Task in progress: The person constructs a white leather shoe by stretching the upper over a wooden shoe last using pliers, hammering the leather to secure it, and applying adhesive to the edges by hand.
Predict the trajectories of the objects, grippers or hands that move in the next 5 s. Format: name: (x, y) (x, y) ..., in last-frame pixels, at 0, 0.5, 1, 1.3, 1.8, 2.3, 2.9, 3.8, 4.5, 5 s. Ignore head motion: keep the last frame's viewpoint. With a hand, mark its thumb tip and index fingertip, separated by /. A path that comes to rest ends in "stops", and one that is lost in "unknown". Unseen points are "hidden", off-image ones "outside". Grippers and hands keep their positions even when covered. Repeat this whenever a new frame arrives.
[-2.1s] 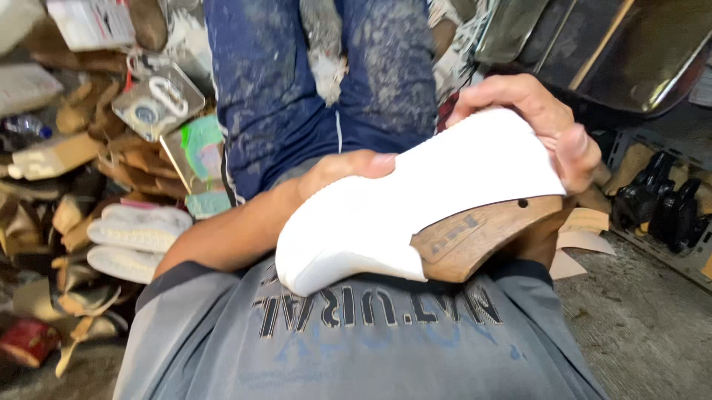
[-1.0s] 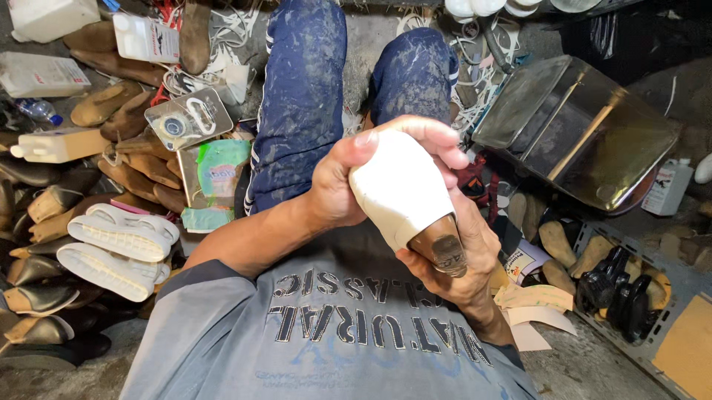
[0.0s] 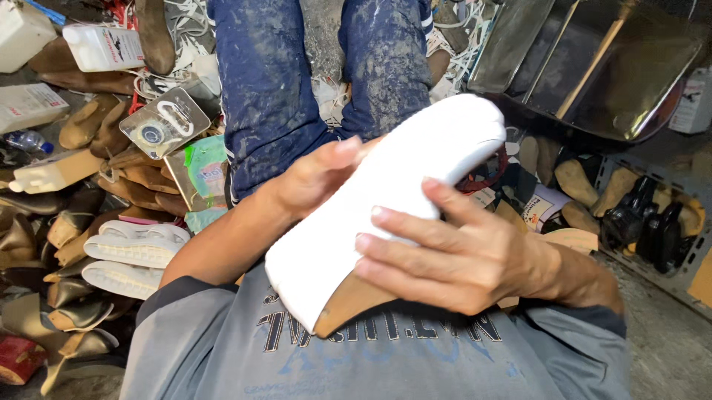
white leather shoe on wooden last: (384, 211) (390, 203) (390, 194) (391, 193) (340, 66) (306, 38) (333, 36) (337, 29) (344, 40) (350, 32)
cobbler's hammer: hidden hidden hidden hidden hidden hidden (484, 92) (484, 75) (512, 67) (495, 78)
left hand: (357, 156)/(419, 178) (370, 132)/(409, 186) (401, 97)/(470, 144) (402, 88)/(466, 117) (335, 114)/(317, 46) (338, 86)/(309, 17) (352, 79)/(330, 18) (358, 75)/(335, 19) (361, 86)/(339, 23) (369, 78)/(343, 22)
right hand: (393, 278)/(360, 267) (374, 296)/(340, 276) (349, 303)/(321, 272) (348, 287)/(321, 259) unknown

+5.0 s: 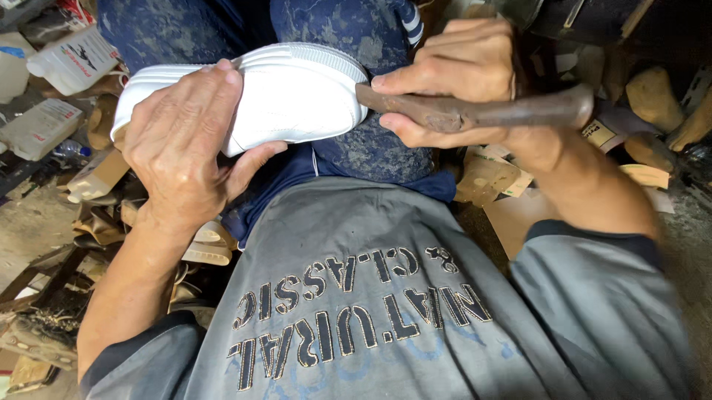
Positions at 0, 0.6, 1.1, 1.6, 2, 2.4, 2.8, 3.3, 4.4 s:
white leather shoe on wooden last: (245, 100) (225, 96) (273, 115) (312, 111) (311, 117) (319, 117) (306, 118) (307, 112) (298, 108)
cobbler's hammer: (462, 112) (510, 3) (472, 194) (416, 220) (408, 215) (420, 154) (420, 189) (415, 158) (411, 165)
left hand: (288, 147)/(237, 80) (213, 250)/(186, 172) (230, 117)/(190, 83) (268, 79)/(245, 66) (274, 83)/(241, 68) (292, 90)/(248, 73) (286, 94)/(247, 78) (293, 91)/(238, 66) (298, 106)/(236, 65)
right hand: (378, 120)/(379, 92) (473, 23)/(460, 4) (428, 196)/(434, 150) (367, 207)/(381, 174) (355, 197)/(367, 166) (349, 160)/(352, 154) (366, 184)/(371, 148) (356, 159)/(353, 146) (351, 170)/(354, 140)

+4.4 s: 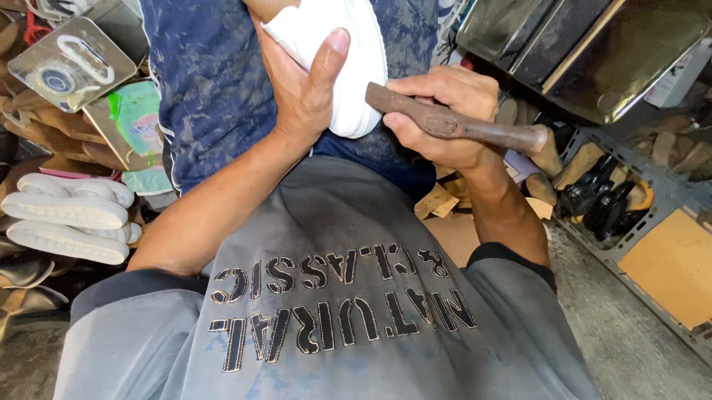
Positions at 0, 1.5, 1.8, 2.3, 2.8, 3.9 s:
white leather shoe on wooden last: (334, 50) (325, 66) (323, 59) (331, 63) (326, 51) (327, 53)
cobbler's hammer: (451, 122) (429, 118) (428, 108) (445, 88) (429, 81) (462, 34)
left hand: (337, 47)/outside (325, 97)/(305, 49) (324, 98)/(302, 48) outside (302, 2)/outside (308, 2)/outside
right hand: (389, 120)/(392, 92) (367, 116)/(367, 104) (366, 107)/(369, 83) (386, 88)/(387, 50) (360, 68)/(360, 51) (384, 26)/(387, 8)

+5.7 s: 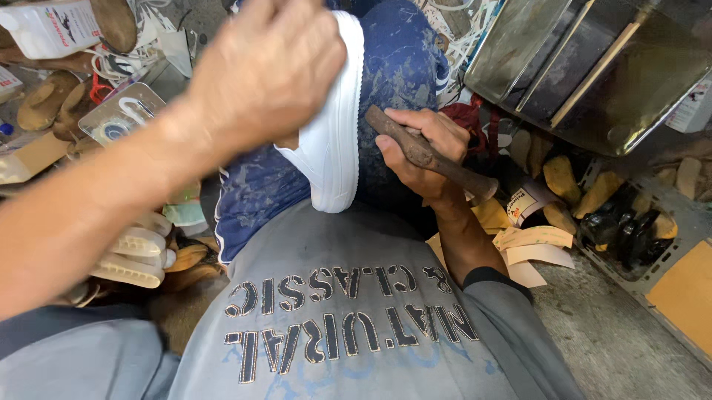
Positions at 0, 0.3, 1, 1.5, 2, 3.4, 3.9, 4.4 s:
white leather shoe on wooden last: (328, 117) (316, 104) (384, 54) (388, 53) (382, 83) (338, 95) stops
cobbler's hammer: (425, 153) (427, 148) (490, 176) (459, 147) (487, 157) (402, 177) (384, 184) (400, 186)
white rubber sole: (128, 270) (128, 270) (128, 270) (128, 270) (128, 270) (128, 270) (128, 270) (62, 238)
right hand: (380, 142)/(389, 118) (387, 140)/(395, 116) (449, 156)/(465, 121) (410, 119)/(434, 85) (423, 142)/(434, 106) (394, 205)/(406, 197) (383, 204)/(417, 195) (406, 215)/(417, 191)

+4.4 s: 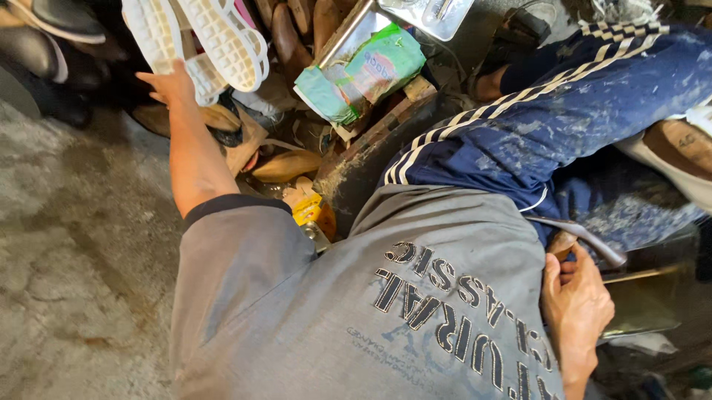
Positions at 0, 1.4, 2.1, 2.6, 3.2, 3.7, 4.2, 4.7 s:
white leather shoe on wooden last: (681, 156) (681, 156) (681, 156) (658, 141) (623, 152) (628, 149) (649, 150) (634, 159)
cobbler's hammer: (573, 237) (539, 231) (539, 231) (542, 219) (671, 301) (678, 264) (689, 244) (680, 227)
white rubber sole: (154, 33) (708, 265) (674, 241) stops
left hand: (169, 58)/(122, 76) (557, 214)/(568, 198) (582, 154)/(570, 170) (668, 124)/(664, 106) (637, 121)/(625, 114) (631, 116)/(628, 117) (657, 123)/(647, 119) (640, 138)/(635, 126)
right hand: (551, 262)/(571, 249) (671, 274)/outside (710, 283)/(704, 275) (537, 243)/(548, 244) (644, 296)/(666, 300) (662, 229)/(686, 215) (654, 212)/(660, 198) (637, 201)/(639, 195)

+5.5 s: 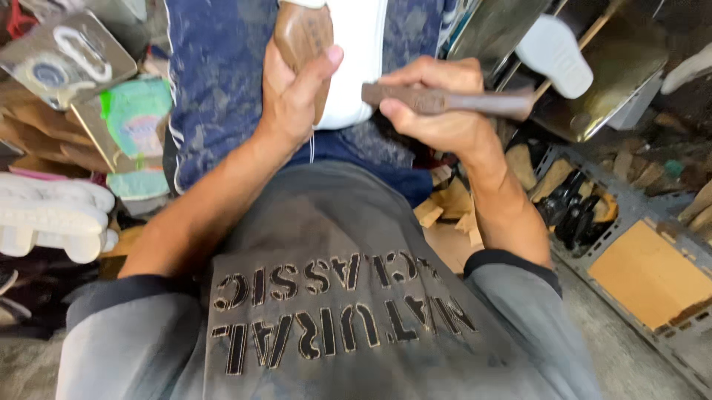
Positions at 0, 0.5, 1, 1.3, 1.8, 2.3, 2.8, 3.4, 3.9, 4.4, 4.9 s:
white leather shoe on wooden last: (339, 53) (340, 41) (341, 53) (341, 54) (342, 59) (344, 87) (344, 89) (345, 82) (347, 67) (351, 65) (354, 72)
cobbler's hammer: (439, 101) (449, 71) (436, 120) (446, 75) (457, 50) (436, 154) (442, 119) (457, 93) (463, 90) (474, 77) (497, 23)
left hand: (336, 57)/(322, 8) (337, 55)/(328, 10) (337, 77)/(304, 14) (339, 69)/(311, 9) (337, 77)/(313, 25) (350, 50)/outside (352, 53)/outside (358, 57)/outside (359, 61)/outside (364, 64)/outside (369, 72)/outside
right hand: (384, 102)/(381, 89) (388, 84)/(384, 73) (388, 116)/(395, 82) (387, 79)/(388, 64) (390, 57)/(391, 50) (387, 137)/(396, 109) (387, 107)/(387, 93) (393, 89)/(394, 77) (401, 80)/(405, 59) (412, 76)/(411, 47) (419, 43)/(416, 27)

